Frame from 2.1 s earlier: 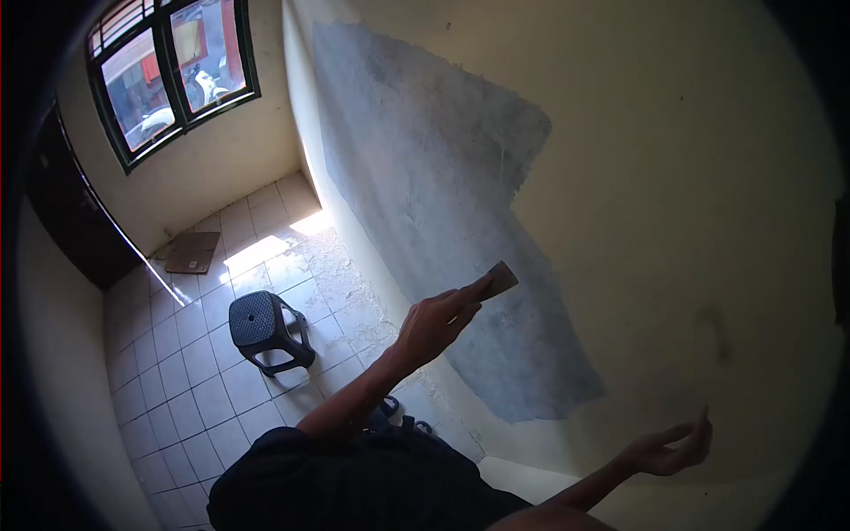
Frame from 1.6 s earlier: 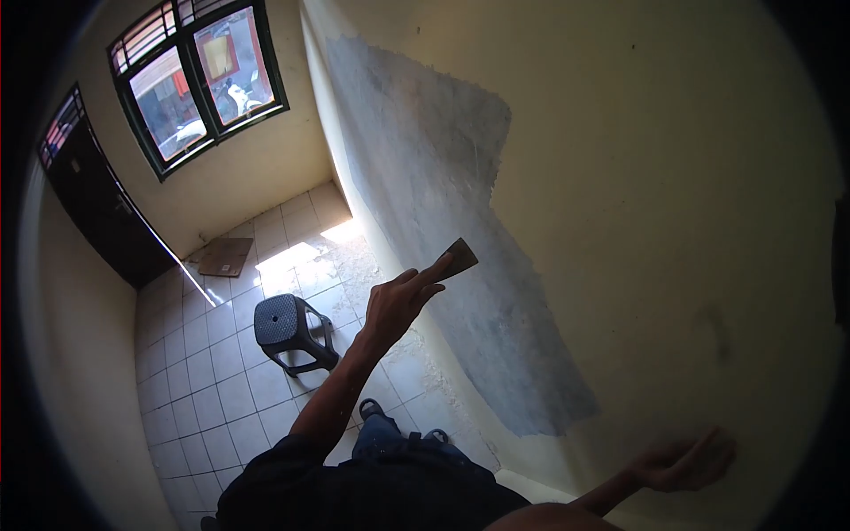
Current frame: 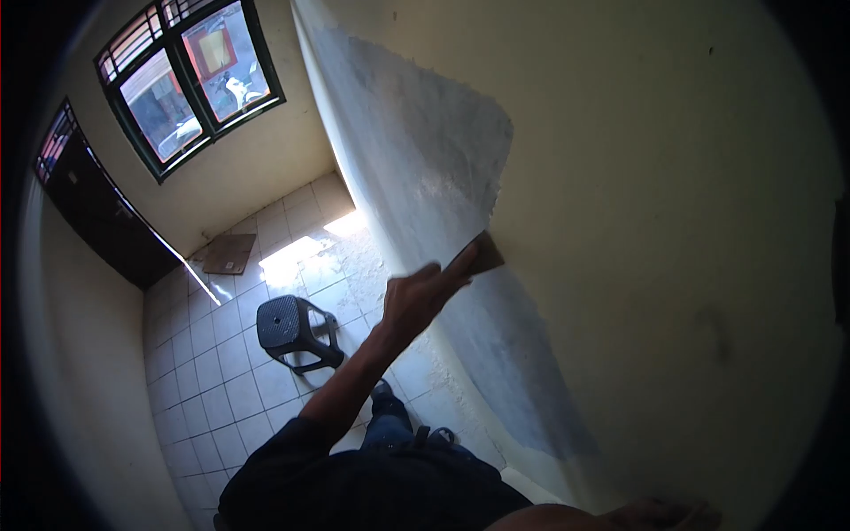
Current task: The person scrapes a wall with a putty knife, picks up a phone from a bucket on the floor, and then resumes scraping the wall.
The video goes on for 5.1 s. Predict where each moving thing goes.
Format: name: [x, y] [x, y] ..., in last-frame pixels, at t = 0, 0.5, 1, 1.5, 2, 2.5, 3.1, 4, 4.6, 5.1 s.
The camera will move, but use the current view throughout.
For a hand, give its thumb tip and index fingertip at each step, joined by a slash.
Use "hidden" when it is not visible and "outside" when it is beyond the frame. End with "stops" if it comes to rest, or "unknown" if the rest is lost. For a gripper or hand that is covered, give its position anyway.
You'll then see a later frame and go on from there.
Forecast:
metal putty knife with wooden handle: [469, 262] [424, 296] [446, 323] [466, 311] [475, 299] [436, 331] [437, 310] [463, 294] [469, 283] [416, 296]
left hand: [462, 286]/[472, 248] [425, 318]/[428, 285] [448, 344]/[448, 312] [467, 335]/[468, 300] [472, 321]/[476, 284] [434, 362]/[431, 324] [439, 349]/[437, 328] [447, 307]/[439, 319] [451, 293]/[444, 300] [407, 311]/[400, 318]

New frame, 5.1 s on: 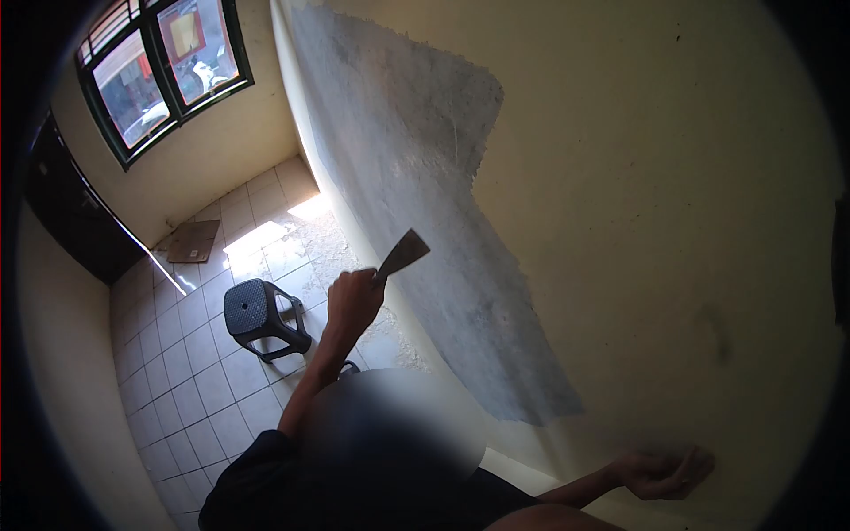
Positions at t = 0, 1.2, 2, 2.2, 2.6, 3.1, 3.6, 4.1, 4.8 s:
metal putty knife with wooden handle: [393, 262] [421, 175] [366, 295] [383, 251] [440, 276] [402, 244] [374, 238] [384, 120] [392, 124]
left hand: [385, 277]/[377, 285] [407, 170]/[405, 166] [363, 313]/[363, 302] [374, 277]/[379, 250] [409, 284]/[426, 286] [376, 236]/[380, 234] [369, 253]/[381, 254] [332, 195]/[346, 198] [332, 194]/[346, 197]
right hand: [681, 465]/[701, 450] [679, 471]/[699, 452] [675, 470]/[695, 452] [668, 453]/[687, 444] [429, 307]/[444, 281] [440, 245]/[446, 248] [437, 191]/[399, 218] [398, 56]/[382, 121] [412, 79]/[400, 136]

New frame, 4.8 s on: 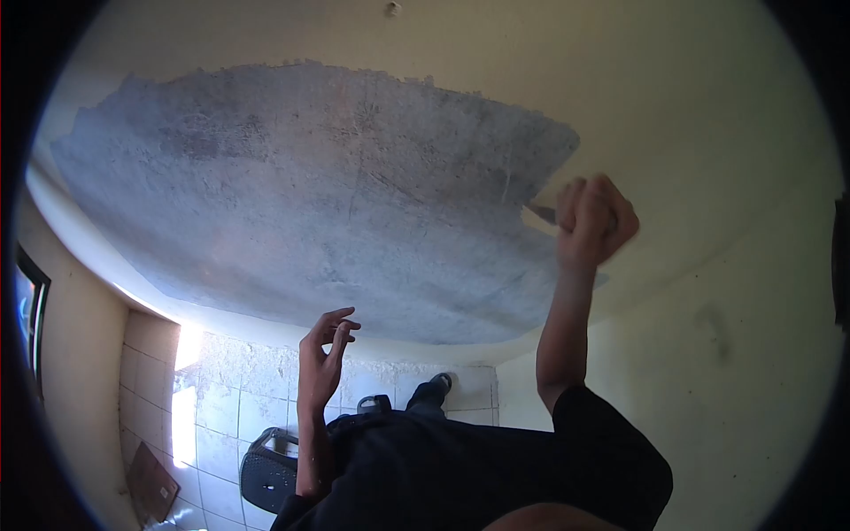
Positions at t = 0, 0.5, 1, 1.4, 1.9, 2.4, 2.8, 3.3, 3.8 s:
metal putty knife with wooden handle: [550, 216] [568, 217] [553, 223] [575, 226] [533, 226] [550, 218] [553, 223] [542, 230] [556, 228]
left hand: [348, 323]/[353, 311] [350, 322]/[355, 311] [364, 326]/[368, 313] [365, 326]/[368, 314] [370, 323]/[373, 313] [361, 319]/[365, 307] [359, 323]/[362, 311] [360, 327]/[364, 316] [361, 331]/[365, 320]
right hand: [603, 179]/[589, 227] [611, 204]/[606, 246] [598, 206]/[587, 245] [625, 234]/[608, 267] [557, 198]/[566, 239] [596, 214]/[583, 252] [609, 229]/[594, 263] [594, 217]/[584, 254] [610, 222]/[596, 260]

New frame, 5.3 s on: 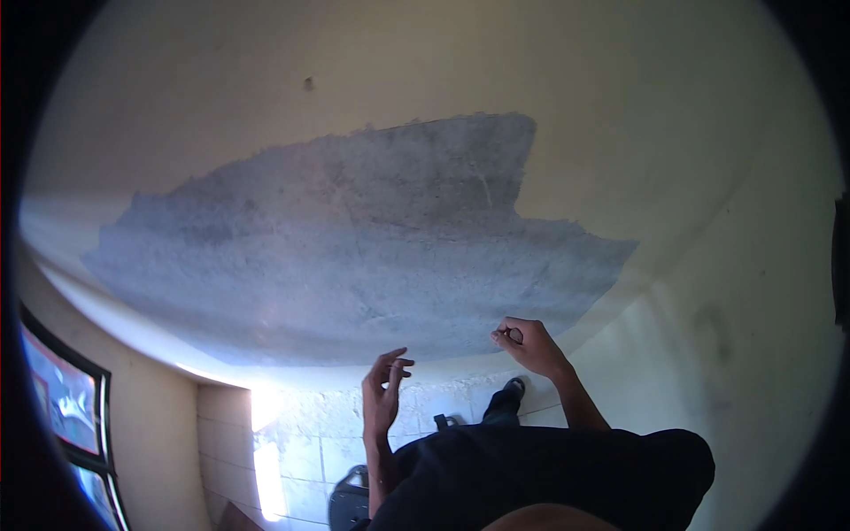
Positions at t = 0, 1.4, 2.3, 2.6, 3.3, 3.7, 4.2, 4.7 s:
metal putty knife with wooden handle: [509, 335] [586, 280] [591, 249] [591, 248] [588, 246] [587, 245] [597, 245] [586, 245]
left hand: [400, 360]/[405, 351] [569, 288]/[566, 264] [627, 292]/[604, 249] [629, 287]/[602, 246] [628, 286]/[598, 242] [624, 281]/[596, 240] [629, 283]/[602, 242] [625, 280]/[595, 242]
right hand: [495, 334]/[501, 341] [596, 282]/[584, 292] [612, 262]/[590, 257] [612, 259]/[591, 254] [610, 254]/[588, 252] [609, 257]/[586, 254] [615, 253]/[591, 252] [610, 258]/[587, 255]

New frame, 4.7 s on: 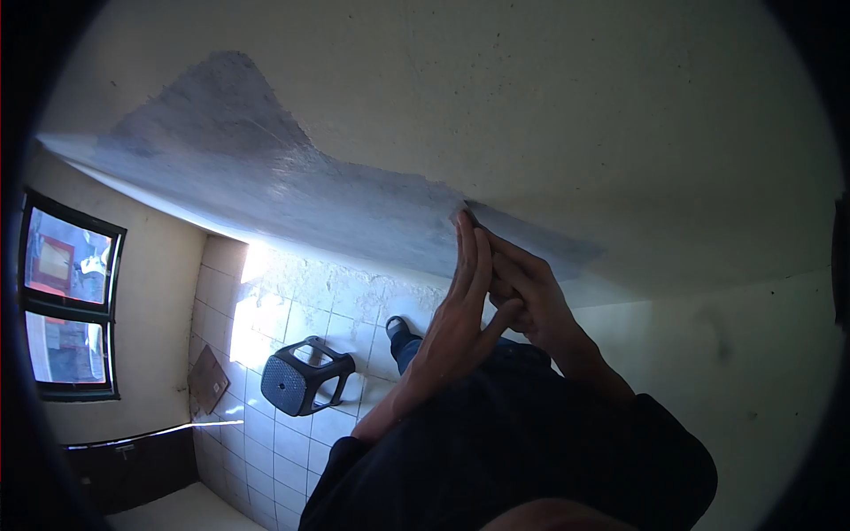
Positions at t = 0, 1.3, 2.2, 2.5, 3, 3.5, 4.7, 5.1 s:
metal putty knife with wooden handle: [473, 223] [422, 217] [528, 260] [442, 246] [451, 265] [376, 279] [247, 118] [282, 164]
left hand: [515, 304]/[479, 226] [462, 296]/[421, 220] [540, 331]/[526, 263] [478, 297]/[433, 244] [461, 298]/[441, 254] [381, 299]/[371, 270] [272, 147]/[237, 112] [301, 187]/[271, 157]
right hand: [502, 260]/[483, 236] [441, 241]/[430, 225] [541, 279]/[531, 270] [456, 261]/[447, 252] [465, 307]/[451, 264] [452, 291]/[424, 269] [682, 247]/[684, 209] [690, 244]/[687, 209]

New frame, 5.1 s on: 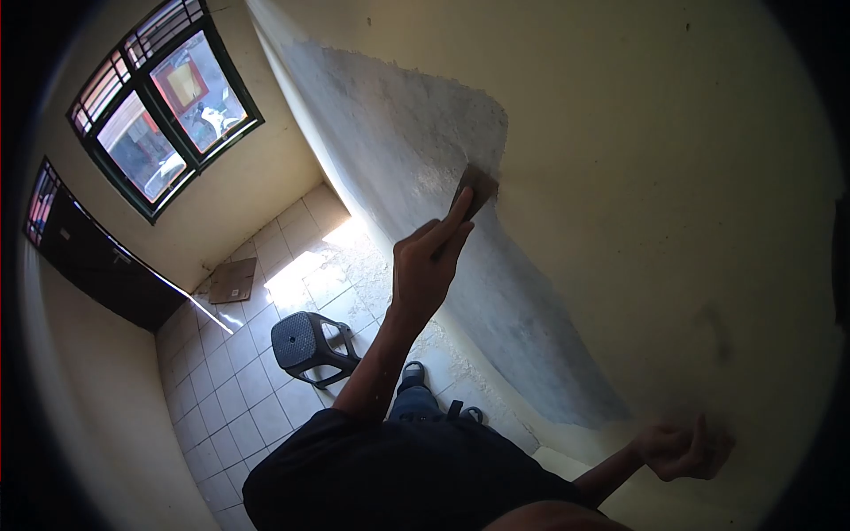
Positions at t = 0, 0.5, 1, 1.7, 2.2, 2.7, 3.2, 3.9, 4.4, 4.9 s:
metal putty knife with wooden handle: [469, 202] [473, 245] [466, 237] [461, 206] [461, 191] [447, 196] [475, 180] [484, 140] [397, 309] [376, 350]
left hand: [469, 228]/[465, 191] [476, 267]/[473, 232] [469, 261]/[466, 226] [461, 237]/[458, 200] [455, 227]/[460, 189] [444, 225]/[450, 189] [469, 213]/[476, 173] [479, 181]/[482, 130] [372, 397]/[367, 394] [382, 355]/[373, 349]
right hand: [696, 438]/[710, 413] [698, 435]/[711, 409] [699, 436]/[707, 409] [694, 430]/[702, 404] [692, 434]/[700, 408] [694, 428]/[700, 405] [690, 428]/[697, 401] [686, 434]/[693, 411] [674, 444]/[689, 416] [500, 422]/[488, 387]

